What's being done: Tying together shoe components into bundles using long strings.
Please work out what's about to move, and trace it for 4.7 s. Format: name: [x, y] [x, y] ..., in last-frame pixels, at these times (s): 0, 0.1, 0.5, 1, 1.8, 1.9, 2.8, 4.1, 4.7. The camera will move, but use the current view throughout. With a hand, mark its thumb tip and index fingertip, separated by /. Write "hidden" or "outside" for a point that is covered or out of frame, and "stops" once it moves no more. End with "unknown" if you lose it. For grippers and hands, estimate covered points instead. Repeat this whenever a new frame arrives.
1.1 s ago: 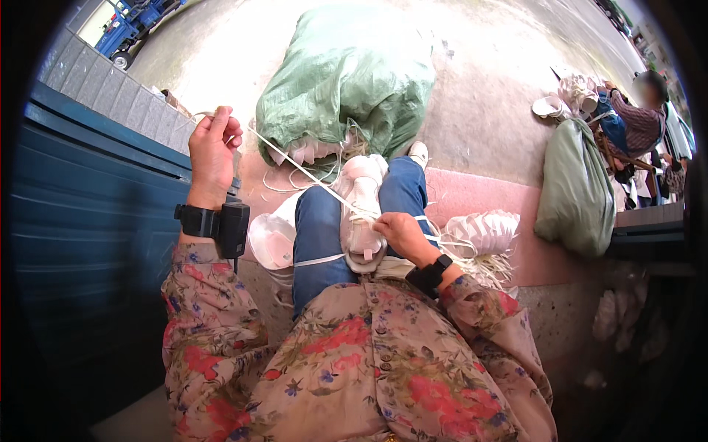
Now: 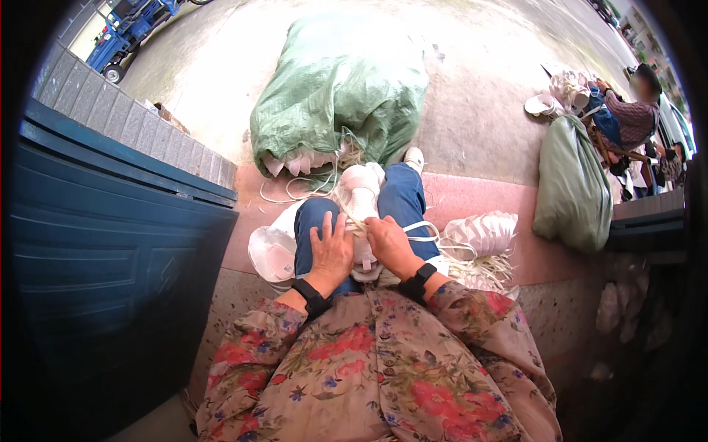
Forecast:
left hand: [348, 246]/[347, 237] [350, 245]/[348, 236] [353, 243]/[352, 233] [345, 239]/[341, 235] [337, 237]/[332, 231] [342, 238]/[337, 233] [304, 236]/[300, 227] [339, 249]/[338, 250] [341, 235]/[338, 237]
right hand: [372, 234]/[368, 224] [372, 233]/[367, 223] [368, 234]/[366, 221] [359, 236]/[362, 233] [398, 227]/[390, 219] [395, 230]/[386, 224] [427, 226]/[433, 215] [391, 241]/[389, 241] [388, 239]/[394, 240]

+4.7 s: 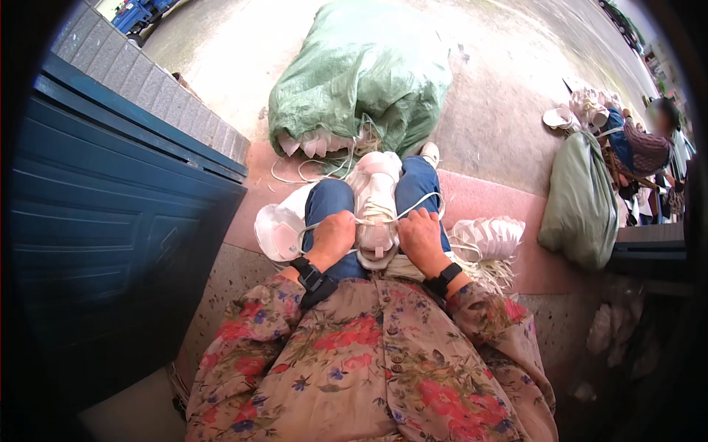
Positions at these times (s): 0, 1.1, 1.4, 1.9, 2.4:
long white string: [376, 221] [372, 221] [392, 225] [371, 216] [363, 220]
left hand: [353, 220]/[350, 222] [346, 217]/[350, 213] [346, 217]/[350, 214] [345, 227]/[345, 230] [335, 217]/[335, 215]
right hand: [400, 229]/[405, 231] [396, 227]/[394, 224] [522, 134]/[510, 137] [370, 229]/[370, 227] [398, 205]/[397, 215]

